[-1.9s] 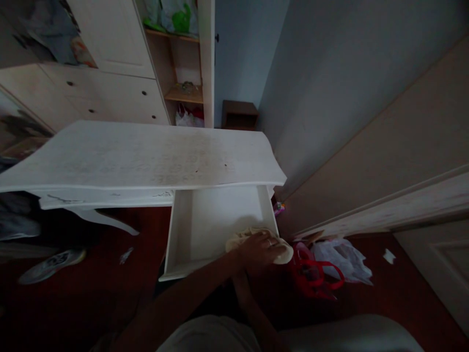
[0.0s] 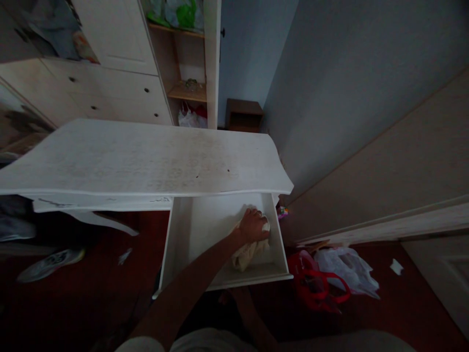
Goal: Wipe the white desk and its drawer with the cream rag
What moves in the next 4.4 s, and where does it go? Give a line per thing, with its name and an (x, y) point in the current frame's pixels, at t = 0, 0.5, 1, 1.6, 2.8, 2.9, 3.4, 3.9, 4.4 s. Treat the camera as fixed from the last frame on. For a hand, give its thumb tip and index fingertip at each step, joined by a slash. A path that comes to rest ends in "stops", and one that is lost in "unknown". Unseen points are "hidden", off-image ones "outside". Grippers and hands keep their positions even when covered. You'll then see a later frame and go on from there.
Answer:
cream rag: (250, 246) (253, 260) (202, 250) (203, 255) (203, 220) (207, 222) (232, 217) (248, 212) (229, 217)
white desk drawer: (224, 242) (225, 240) (232, 240) (235, 242) (232, 242) (230, 243) (227, 241) stops
left hand: (269, 234)/(264, 223) (262, 268)/(265, 254) (209, 250)/(213, 238) (208, 265)/(213, 247) (210, 203)/(203, 196) (214, 201)/(206, 195) (242, 204)/(232, 194) (260, 211)/(256, 195) (228, 214)/(233, 203)
right hand: (228, 280)/(222, 298) (229, 281)/(224, 299) (229, 283)/(223, 298) (230, 284)/(224, 297) (229, 283)/(224, 294) (228, 283)/(223, 295) (227, 283)/(223, 298) (226, 282)/(220, 285) (227, 282)/(222, 284)

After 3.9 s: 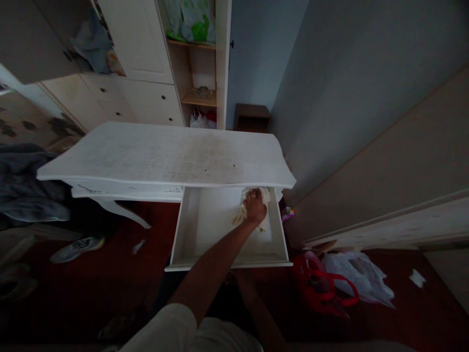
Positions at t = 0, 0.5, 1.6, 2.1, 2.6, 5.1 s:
cream rag: (251, 205) (233, 209) (198, 243) (256, 241) (269, 247) hidden
left hand: (262, 205)/(259, 190) (233, 205)/(237, 196) (209, 241)/(209, 236) (263, 259)/(260, 238) (273, 254)/(276, 246) unknown

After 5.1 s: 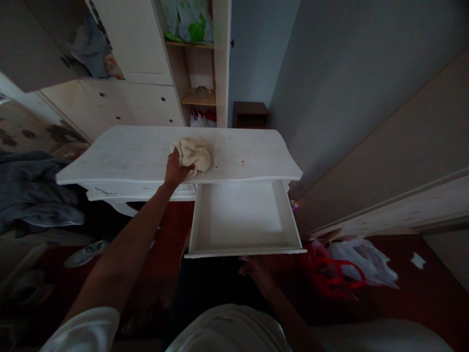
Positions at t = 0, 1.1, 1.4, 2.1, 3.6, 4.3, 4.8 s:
cream rag: hidden (193, 154) (193, 155) (193, 155) (212, 193) (234, 194) (264, 192)
white desk drawer: (244, 219) (243, 198) (244, 191) stops
right hand: (246, 255)/(240, 260) (243, 208)/(239, 216) (243, 194)/(239, 201) (242, 185)/(237, 188) (270, 160)/(270, 161) (273, 159)/(270, 159) (274, 159)/(271, 159)

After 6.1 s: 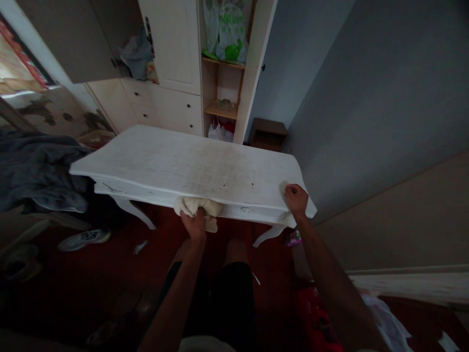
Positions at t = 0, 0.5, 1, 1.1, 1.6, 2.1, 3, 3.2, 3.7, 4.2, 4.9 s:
cream rag: (199, 209) (236, 220) (225, 195) (224, 185) (239, 175) (238, 177) (262, 175) (282, 182) stops
white desk drawer: (247, 210) (247, 210) (247, 210) (247, 210) (247, 210) (247, 210) (247, 210) (247, 210) (247, 210) (244, 211) (243, 219)
left hand: (200, 208)/(191, 200) (243, 224)/(239, 210) (219, 194)/(219, 182) (218, 183)/(219, 171) (241, 184)/(239, 171) (220, 159)/(229, 162) (212, 161)/(216, 164) (223, 166)/(223, 165) (219, 212)/(223, 212) (242, 208)/(246, 213) (242, 228)/(245, 232)
right hand: (288, 188)/(285, 187) (288, 188)/(285, 188) (287, 188)/(284, 188) (287, 188)/(284, 188) (286, 188)/(284, 188) (264, 178)/(272, 172) (259, 179)/(264, 166) (284, 182)/(293, 174) (284, 183)/(297, 176) stops

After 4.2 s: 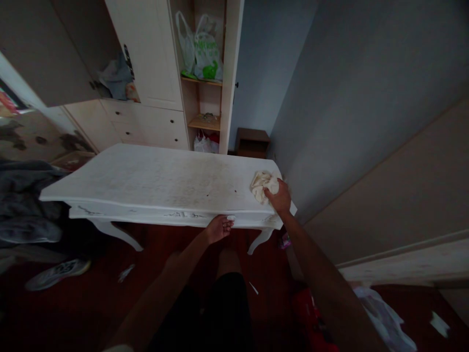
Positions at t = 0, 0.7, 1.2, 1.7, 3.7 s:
cream rag: (263, 186) (263, 186) (264, 187) (265, 186) (199, 225)
white desk drawer: (231, 219) (230, 227) (229, 247) (231, 259) (233, 260)
left hand: (228, 216)/(232, 220) (229, 236)/(233, 240) (225, 273)/(228, 278) (229, 300)/(231, 307) (231, 304)/(236, 308)
right hand: (265, 187)/(276, 178) (265, 187)/(276, 178) (265, 188)/(277, 179) (266, 188)/(277, 179) (198, 214)/(205, 210)

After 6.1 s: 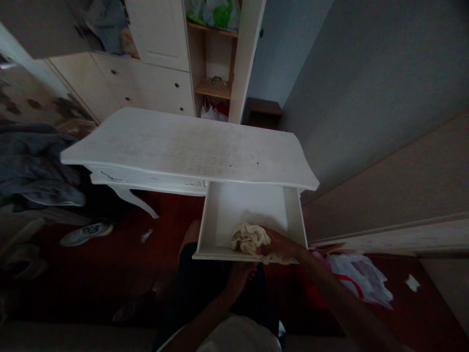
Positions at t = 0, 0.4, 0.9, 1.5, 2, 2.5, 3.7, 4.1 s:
cream rag: (251, 241) (275, 238) (271, 212) (274, 195) (270, 200) (239, 193) (220, 232) (249, 236)
right hand: (259, 252)/(252, 232) (291, 254)/(271, 240) (277, 223)/(268, 219) (272, 196)/(266, 190) (266, 196)/(276, 192) (234, 194)/(244, 185) (218, 246)/(217, 250) (257, 249)/(251, 252)

